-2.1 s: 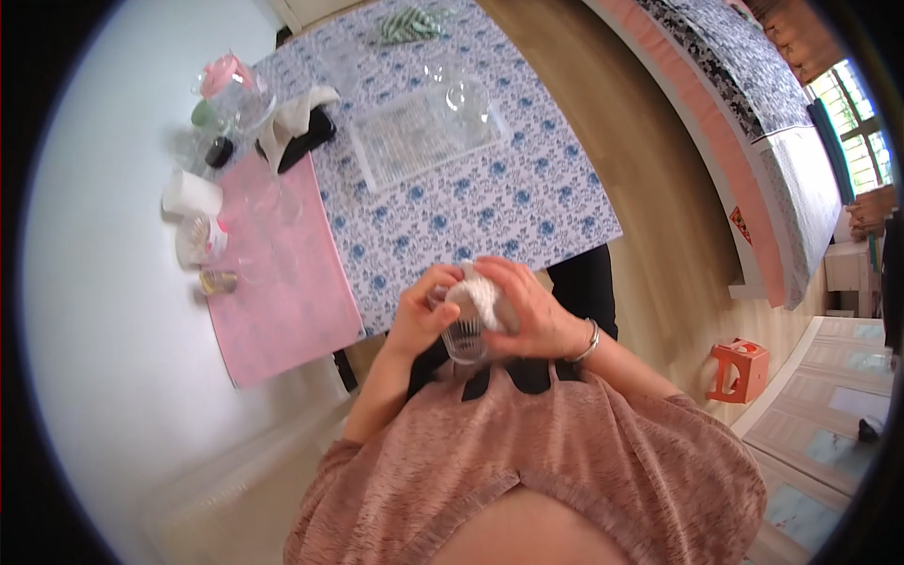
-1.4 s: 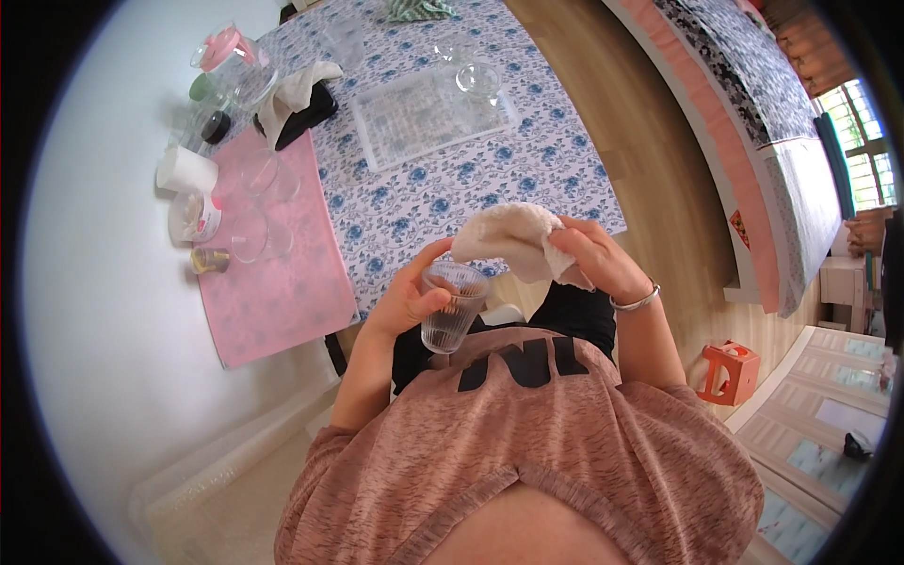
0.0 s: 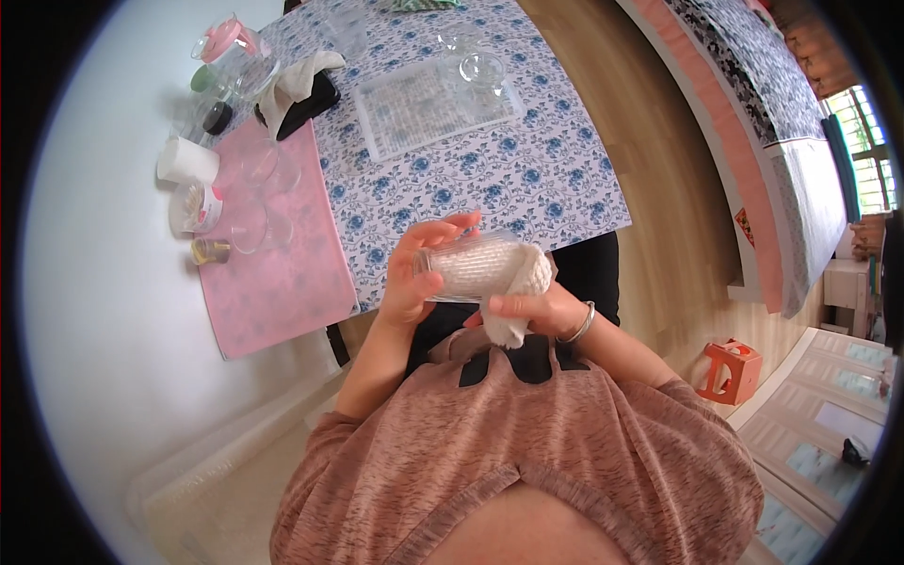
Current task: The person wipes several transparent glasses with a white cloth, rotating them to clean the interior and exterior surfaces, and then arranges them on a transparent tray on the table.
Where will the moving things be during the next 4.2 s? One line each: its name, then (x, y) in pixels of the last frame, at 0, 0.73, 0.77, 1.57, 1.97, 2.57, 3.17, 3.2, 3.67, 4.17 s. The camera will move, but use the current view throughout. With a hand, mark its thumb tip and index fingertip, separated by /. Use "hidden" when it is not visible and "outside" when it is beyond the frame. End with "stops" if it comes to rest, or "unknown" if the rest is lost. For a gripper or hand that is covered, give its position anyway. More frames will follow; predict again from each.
white cloth: (497, 277) (475, 289) (473, 286) (471, 308) (468, 315) (461, 328) (476, 325) (476, 325) (472, 329) (494, 308)
ribbed clear glass tumbler: (470, 268) (465, 276) (467, 274) (458, 294) (458, 299) (453, 311) (459, 307) (461, 307) (449, 319) (462, 321)
left hand: (428, 272)/(458, 224) (399, 237)/(435, 207) (404, 234)/(439, 208) (423, 262)/(435, 259) (426, 269)/(432, 265) (437, 271)/(427, 297) (462, 307)/(457, 281) (469, 317)/(462, 281) (450, 280)/(466, 298) (465, 292)/(471, 264)
right hand: (489, 301)/(468, 268) (473, 341)/(441, 288) (469, 341)/(438, 286) (472, 344)/(454, 325) (474, 347)/(466, 328) (472, 357)/(463, 336) (478, 353)/(469, 330) (478, 354)/(470, 330) (476, 363)/(470, 332) (488, 343)/(479, 311)

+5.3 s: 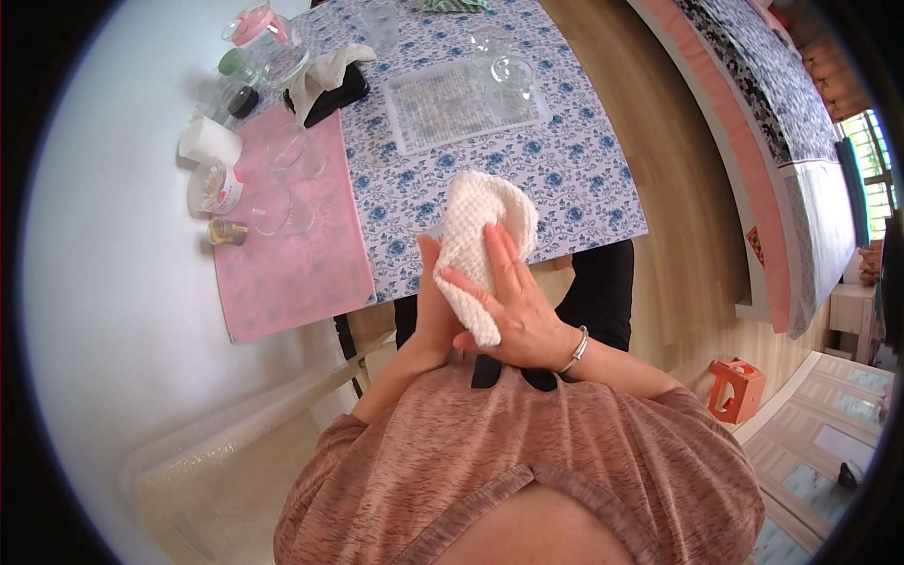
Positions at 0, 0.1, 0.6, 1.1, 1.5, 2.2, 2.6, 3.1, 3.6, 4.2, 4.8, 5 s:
white cloth: (480, 240) (475, 238) (476, 220) (508, 326) (493, 260) (521, 251) (530, 257) (518, 269) (515, 275) (564, 237) (521, 227) (522, 290)
ribbed clear glass tumbler: (463, 294) (468, 289) (498, 259) (497, 263) (466, 264) (490, 279) (496, 287) (489, 297) (472, 309) (499, 307) (506, 285) (509, 298)
left hand: (434, 242)/(478, 226) (461, 252)/(472, 232) (510, 317)/(454, 227) (515, 326)/(456, 221) (490, 281)/(459, 225) (471, 253)/(493, 248) (479, 257)/(514, 266) (462, 254)/(514, 269) (465, 254)/(518, 292) (477, 263)/(519, 256) (528, 345)/(483, 227) (535, 339)/(492, 242)
right hand: (457, 338)/(445, 272) (457, 329)/(447, 262) (550, 217)/(487, 219) (509, 245)/(476, 253) (497, 315)/(502, 257) (496, 256)/(499, 248) (506, 260)/(510, 252) (507, 271)/(507, 261) (516, 277)/(512, 262) (586, 199)/(574, 188) (545, 220)/(505, 208) (498, 270)/(481, 260)

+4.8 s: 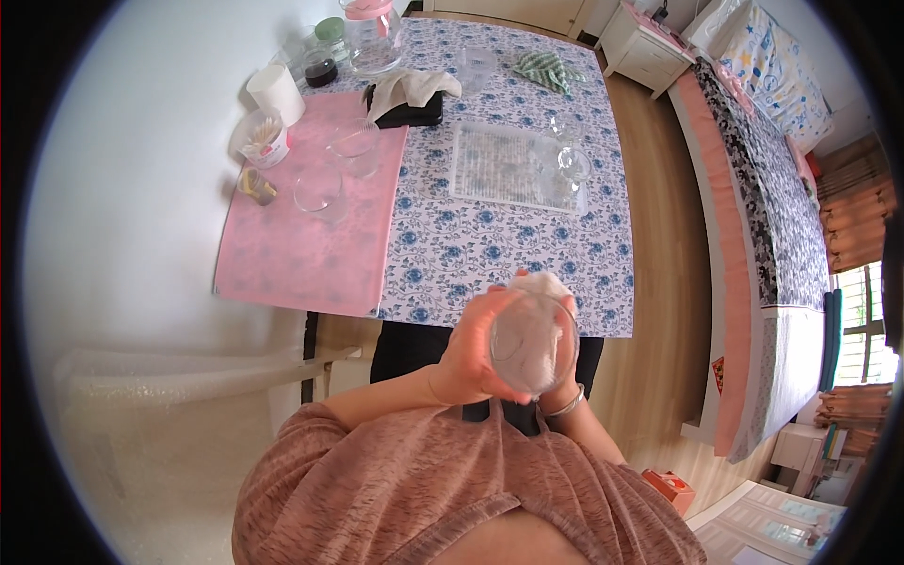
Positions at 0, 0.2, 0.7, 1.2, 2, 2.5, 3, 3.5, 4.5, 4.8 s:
white cloth: (542, 299) (520, 353) (506, 317) (457, 200) (506, 231) (578, 212) (585, 229) (546, 264) (511, 313) (492, 321)
ribbed clear glass tumbler: (531, 343) (524, 355) (470, 282) (416, 168) (421, 147) stops
clear stemmed glass: (569, 167) (569, 167) (569, 167) (569, 167) (569, 167) (566, 171) (548, 182) (523, 240) (487, 290) (486, 301)
left hand: (525, 399)/(516, 289) (524, 397)/(521, 304) (485, 320)/(458, 249) (441, 194)/(398, 157) (462, 216)/(440, 186) (567, 194)/(559, 165) (539, 169)/(536, 162) (509, 230)/(511, 221) (467, 257)/(495, 266) (469, 264)/(498, 272)
right hand: (567, 301)/(531, 278) (507, 329)/(492, 315) (509, 274)/(497, 268) (462, 165)/(450, 178) (530, 202)/(505, 215) (597, 193)/(582, 197) (609, 221)/(586, 225) (531, 278)/(519, 251) (485, 330)/(484, 308) (467, 354)/(475, 317)

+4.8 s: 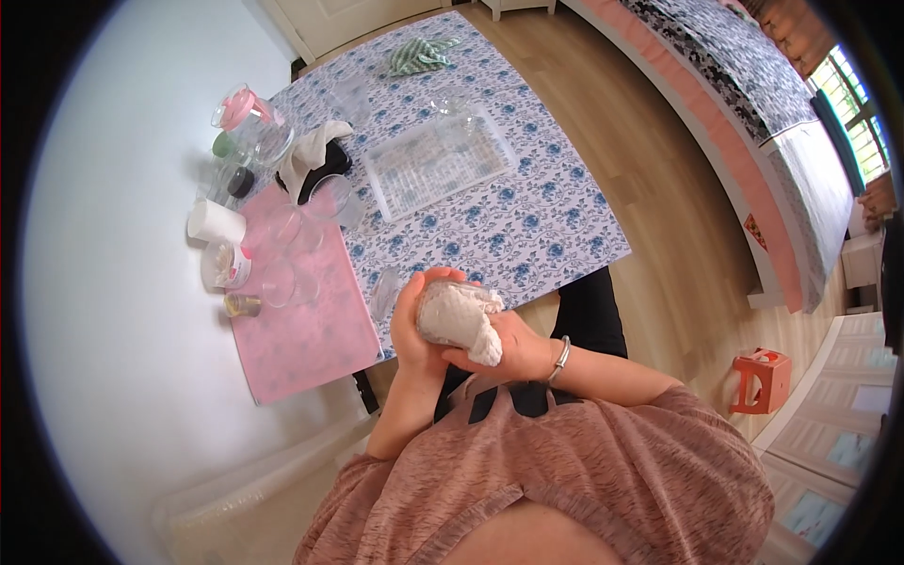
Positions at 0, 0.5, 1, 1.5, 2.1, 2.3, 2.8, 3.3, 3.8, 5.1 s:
white cloth: (463, 318) (467, 324) (511, 278) (501, 309) (468, 268) (486, 265) (490, 260) (506, 286) hidden (443, 285)
clear stemmed glass: (435, 308) (438, 316) (480, 278) (477, 318) (436, 287) (462, 310) (463, 298) (464, 312) (486, 334) (484, 310)
left hand: (415, 280)/(445, 272) (415, 287)/(450, 280) (481, 329)/(477, 321) (505, 352)/(472, 281) (463, 303)/(448, 263) (442, 311)/(462, 260) (478, 311)/(442, 263) (493, 358)/(435, 272) (503, 389)/(472, 286) (514, 351)/(463, 275)
right hand: (456, 358)/(447, 322) (459, 365)/(450, 335) (493, 301)/(490, 281) (491, 344)/(487, 313) (457, 341)/(461, 272) (472, 300)/(474, 240) (488, 279)/(476, 243) (498, 267)/(470, 282) (468, 303)/(454, 314) (471, 310)/(463, 303)

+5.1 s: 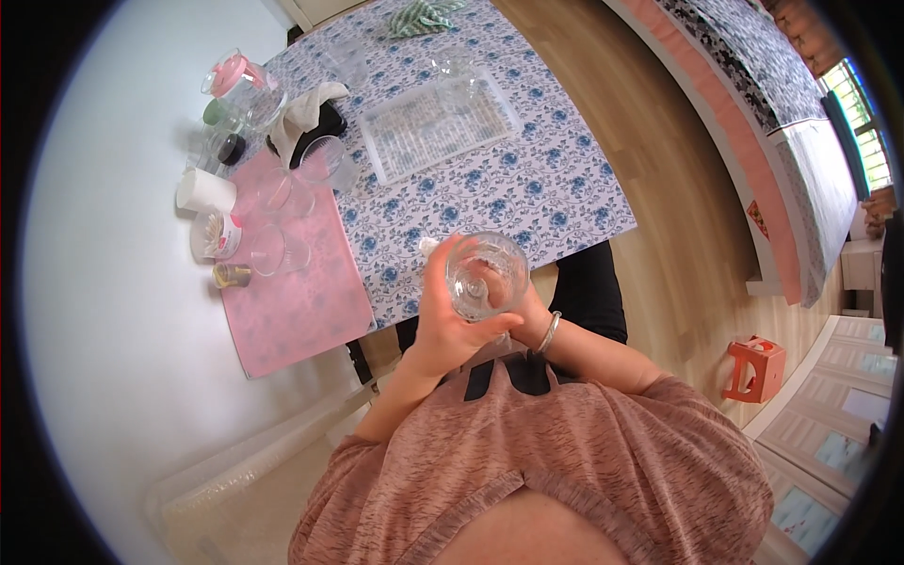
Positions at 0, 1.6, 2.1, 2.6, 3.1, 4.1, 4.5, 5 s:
white cloth: (441, 251) (491, 316) (491, 315) (483, 309) (473, 317) (477, 302) (476, 301) (485, 304)
clear stemmed glass: (484, 278) (471, 311) (466, 339) (471, 321) (451, 331) (460, 322) (460, 321) (461, 310)
left hand: (515, 323)/(462, 240) (495, 343)/(481, 272) (483, 327)/(476, 288) (484, 317)/(478, 287) (434, 290)/(469, 298) (446, 283)/(475, 292) (445, 285)/(472, 292) (465, 282)/(467, 275)
right hand: (469, 279)/(461, 271) (484, 364)/(494, 326) (476, 355)/(487, 329) (473, 347)/(488, 318) (466, 358)/(475, 324) (466, 335)/(483, 311) (465, 335)/(480, 311) (482, 342)/(482, 320)

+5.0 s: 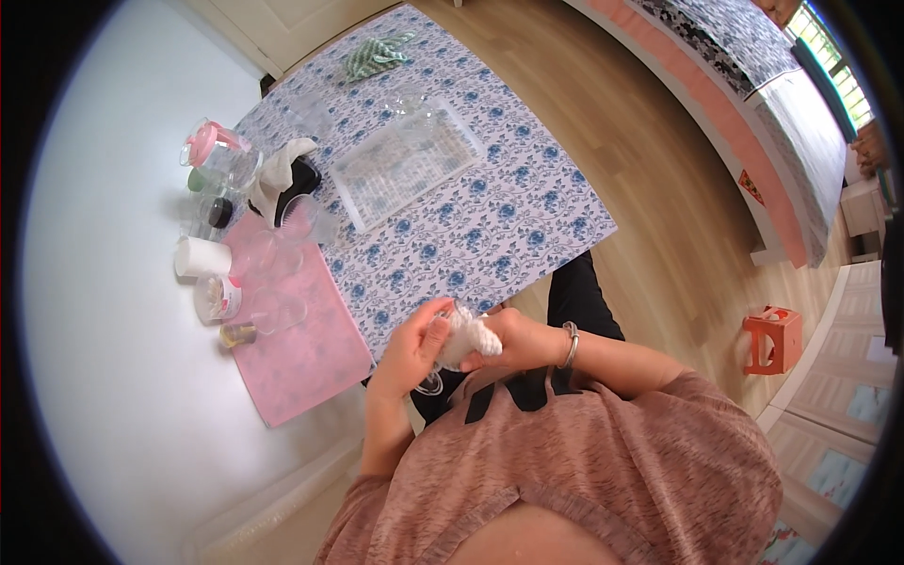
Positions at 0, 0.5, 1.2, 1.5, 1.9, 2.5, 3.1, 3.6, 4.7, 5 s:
white cloth: (468, 338) (473, 324) (459, 327) (459, 305) (445, 310) (449, 308) (499, 270) (472, 317) (505, 292) (508, 299)
clear stemmed glass: (446, 346) (421, 331) (422, 327) (428, 303) (421, 296) (420, 305) (458, 315) (466, 343) (452, 306) (450, 310)
left hand: (444, 320)/(448, 310) (448, 351)/(433, 293) (403, 318)/(421, 286) (395, 302)/(420, 272) (393, 296)/(425, 274) (425, 303)/(402, 273) (471, 329)/(442, 282) (482, 349)/(466, 328) (471, 344)/(421, 274) (447, 333)/(406, 279)
right hand: (469, 375)/(468, 352) (463, 313)/(444, 310) (449, 355)/(436, 319) (450, 343)/(438, 312) (455, 339)/(426, 317) (458, 356)/(446, 295) (510, 234)/(477, 253) (454, 334)/(449, 316) (497, 287)/(492, 276) (490, 282)/(492, 281)

